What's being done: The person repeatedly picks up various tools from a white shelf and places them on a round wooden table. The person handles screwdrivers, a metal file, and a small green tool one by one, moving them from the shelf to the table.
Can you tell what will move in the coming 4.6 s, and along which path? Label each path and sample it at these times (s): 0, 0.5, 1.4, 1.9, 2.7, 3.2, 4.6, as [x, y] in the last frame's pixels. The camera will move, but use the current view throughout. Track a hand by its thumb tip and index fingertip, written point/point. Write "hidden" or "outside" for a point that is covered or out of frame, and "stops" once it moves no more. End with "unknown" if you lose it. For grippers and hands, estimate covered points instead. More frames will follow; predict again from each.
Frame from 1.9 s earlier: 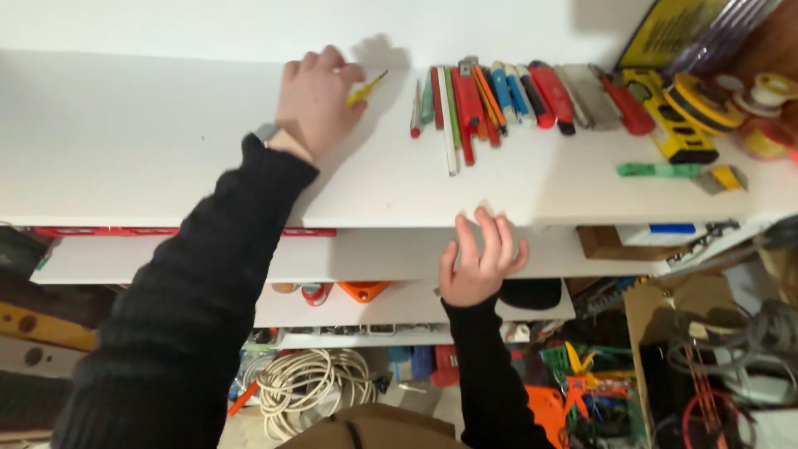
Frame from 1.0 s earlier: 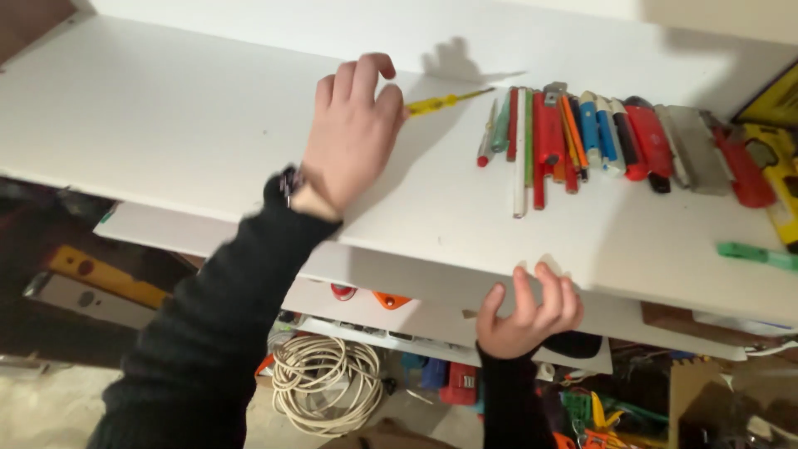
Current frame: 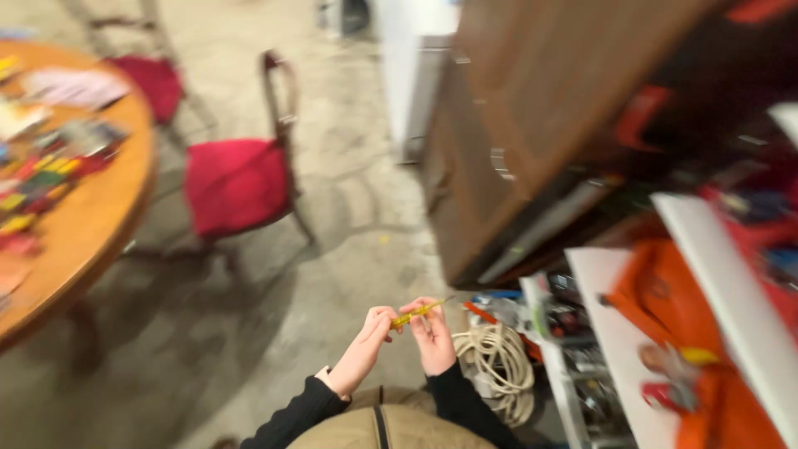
small yellow screwdriver: [414, 314] [239, 273] [110, 164] [119, 119] [105, 117] [105, 117] hidden
left hand: [387, 315]/[401, 325] [230, 302]/[251, 298] [83, 200]/[110, 193] [35, 163]/[53, 158] [51, 142]/[66, 140] [135, 130]/[150, 129] [546, 324]/[554, 334]
right hand: [416, 316]/[403, 311] [253, 275]/[247, 283] [122, 181]/[118, 187] [134, 135]/[149, 135] [130, 120]/[136, 118] [220, 125]/[216, 122] outside

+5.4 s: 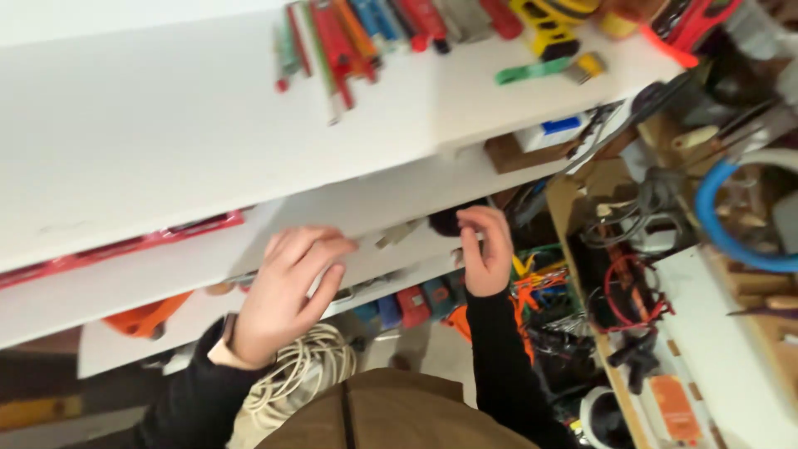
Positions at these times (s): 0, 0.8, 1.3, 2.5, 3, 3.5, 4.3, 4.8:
small green plastic tool: [532, 71] [537, 55] [473, 89] outside hidden hidden hidden hidden
left hand: [343, 269]/[355, 252] [518, 74]/[518, 55] [452, 121]/[437, 129] outside outside outside unknown
right hand: [468, 225]/[461, 215] [562, 167]/[555, 166] [488, 177]/[501, 164] outside outside outside unknown

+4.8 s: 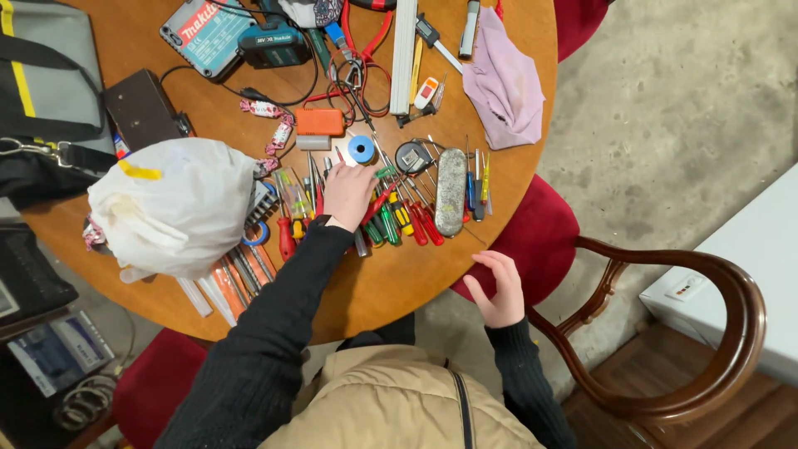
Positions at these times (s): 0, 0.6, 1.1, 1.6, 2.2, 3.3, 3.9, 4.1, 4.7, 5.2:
left hand: [379, 179]/[378, 170] [390, 201]/[395, 193] [528, 419]/[548, 419] outside outside outside outside outside outside outside
right hand: [466, 276]/[474, 255] [484, 295]/[487, 279] outside/[547, 443] outside outside outside outside outside outside outside

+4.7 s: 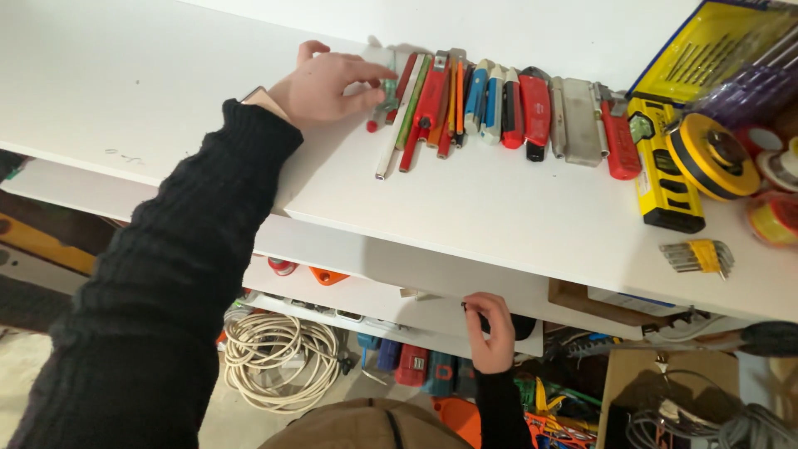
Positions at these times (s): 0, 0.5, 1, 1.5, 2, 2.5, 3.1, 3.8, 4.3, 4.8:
clear tester screwdriver with red cap: [379, 110] [369, 108] [396, 112] [396, 115] [398, 116] hidden hidden hidden hidden hidden
left hand: [383, 89]/[390, 80] [390, 106]/[393, 88] [388, 109]/[394, 84] [388, 130]/[405, 81] [389, 125]/[405, 76] [201, 402]/[220, 366] outside outside outside outside
right hand: [472, 309]/[465, 300] [462, 312]/[455, 304] [464, 317]/[456, 310] [460, 320]/[452, 315] [455, 331]/[446, 323] [311, 351]/[305, 348] outside outside outside outside

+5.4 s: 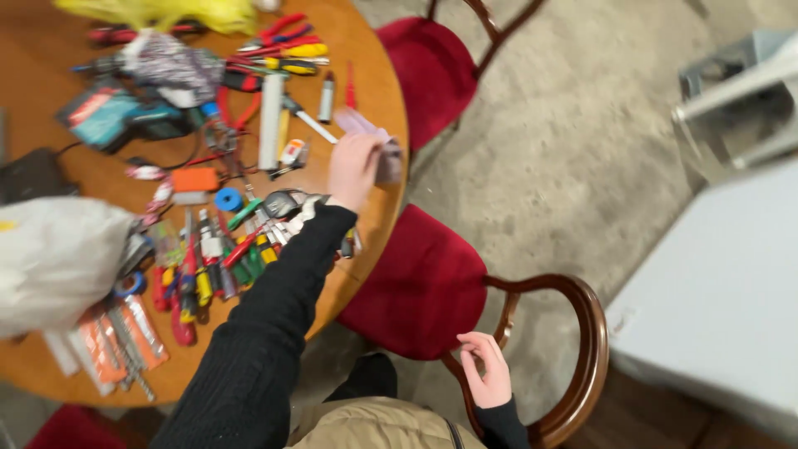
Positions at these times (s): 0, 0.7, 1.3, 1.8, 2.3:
lilac cloth: [377, 143] outside outside outside [745, 419]
left hand: [376, 151]/[382, 149] outside outside outside outside/[776, 392]
right hand: [465, 351]/[457, 340] outside outside outside outside

